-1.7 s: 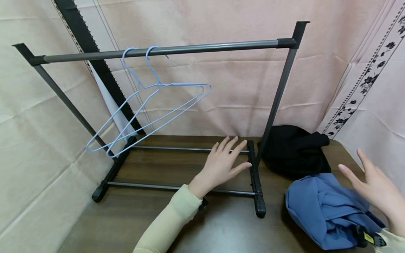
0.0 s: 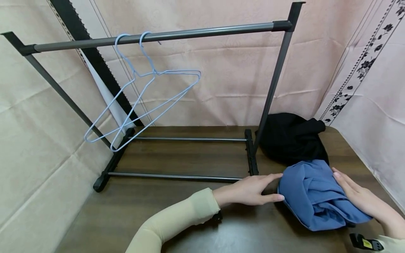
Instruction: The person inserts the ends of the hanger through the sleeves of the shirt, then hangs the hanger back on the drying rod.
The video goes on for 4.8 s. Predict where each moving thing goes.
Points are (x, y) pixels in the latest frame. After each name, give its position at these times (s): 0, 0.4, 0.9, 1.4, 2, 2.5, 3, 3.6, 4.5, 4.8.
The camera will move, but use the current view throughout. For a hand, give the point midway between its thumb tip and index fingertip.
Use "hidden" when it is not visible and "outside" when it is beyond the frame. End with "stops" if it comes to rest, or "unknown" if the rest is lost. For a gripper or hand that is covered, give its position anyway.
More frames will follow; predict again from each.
blue collared shirt: (318, 195) (317, 198) (309, 198) (306, 198) (295, 183) (273, 172) (240, 160) (224, 176) (222, 187) (223, 184)
left hand: (282, 186) (284, 192) (283, 192) (282, 190) (271, 168) (248, 149) (225, 132) (210, 137) (210, 161) (193, 153)
right hand: (334, 171) (330, 175) (323, 177) (312, 179) (304, 163) (284, 146) (263, 142) (257, 145) (260, 162) (265, 154)

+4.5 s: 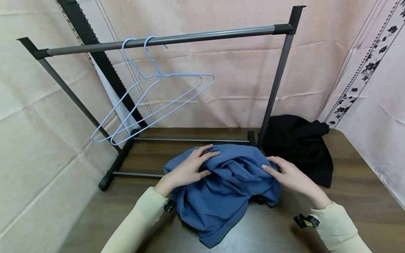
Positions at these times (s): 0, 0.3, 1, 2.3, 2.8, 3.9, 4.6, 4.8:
blue collared shirt: (223, 186) (223, 184) (218, 186) (225, 170) (220, 173) (204, 183) stops
left hand: (212, 162) (196, 154) (188, 175) (147, 140) (151, 144) (160, 166) (168, 194) (172, 194)
right hand: (262, 163) (267, 155) (249, 179) (315, 129) (286, 111) (240, 149) (231, 197) (230, 203)

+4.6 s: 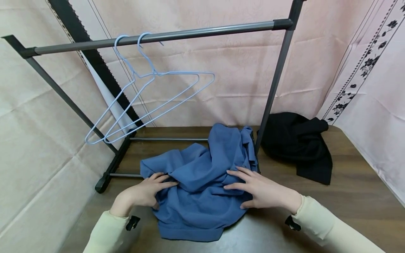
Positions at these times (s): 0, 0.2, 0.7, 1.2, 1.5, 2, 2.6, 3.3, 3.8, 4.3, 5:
blue collared shirt: (201, 184) (202, 184) (202, 184) (202, 182) (203, 179) (210, 171) (224, 157) (222, 174) (222, 182) stops
left hand: (167, 196) (170, 196) (173, 195) (168, 189) (162, 178) (157, 157) (143, 127) (171, 143) (181, 154) (175, 148) (191, 177)
right hand: (231, 198) (230, 204) (230, 203) (237, 192) (245, 175) (267, 151) (319, 111) (275, 141) (267, 157) (268, 145) (255, 165)

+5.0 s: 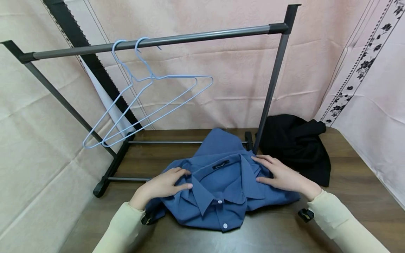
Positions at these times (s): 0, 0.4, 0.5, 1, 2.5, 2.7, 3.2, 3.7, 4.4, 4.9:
blue collared shirt: (220, 186) (220, 187) (219, 187) (220, 184) (224, 188) (224, 187) (224, 187) (224, 188) (224, 184) (226, 171)
left hand: (190, 180) (187, 188) (187, 188) (181, 169) (187, 164) (192, 164) (207, 163) (203, 171) (201, 162) (191, 139)
right hand: (253, 167) (252, 170) (252, 171) (262, 160) (272, 159) (265, 155) (248, 163) (248, 166) (254, 154) (254, 135)

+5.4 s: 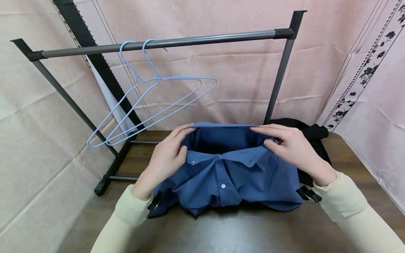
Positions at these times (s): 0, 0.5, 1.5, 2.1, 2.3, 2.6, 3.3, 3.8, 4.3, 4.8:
blue collared shirt: (228, 170) (233, 177) stops
light blue wire hanger: (159, 80) (159, 80) (159, 80) (159, 80) (160, 80) (160, 79) (172, 79) (160, 66) (162, 79) (162, 93)
left hand: (188, 137) (198, 150) (128, 107) (138, 116) (143, 120) (144, 118) (153, 119) (145, 115) (139, 128) (130, 142)

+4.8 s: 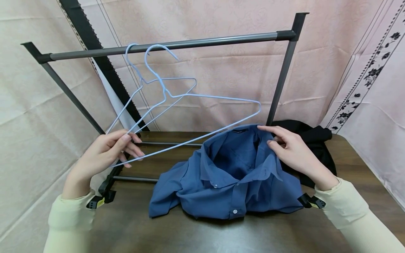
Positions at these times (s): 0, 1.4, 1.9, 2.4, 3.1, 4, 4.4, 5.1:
blue collared shirt: (234, 179) (233, 178) (232, 176) (234, 172) (239, 169) (236, 163) (239, 166) (245, 166)
light blue wire hanger: (166, 94) (211, 125) (228, 128) (239, 123) (236, 123) (221, 120) (228, 121) (243, 122)
left hand: (134, 142) (168, 155) (184, 156) (197, 153) (199, 154) (188, 153) (191, 155) (201, 156)
right hand: (262, 134) (259, 133) (253, 128) (247, 123) (259, 117) (294, 121) (288, 114) (266, 118)

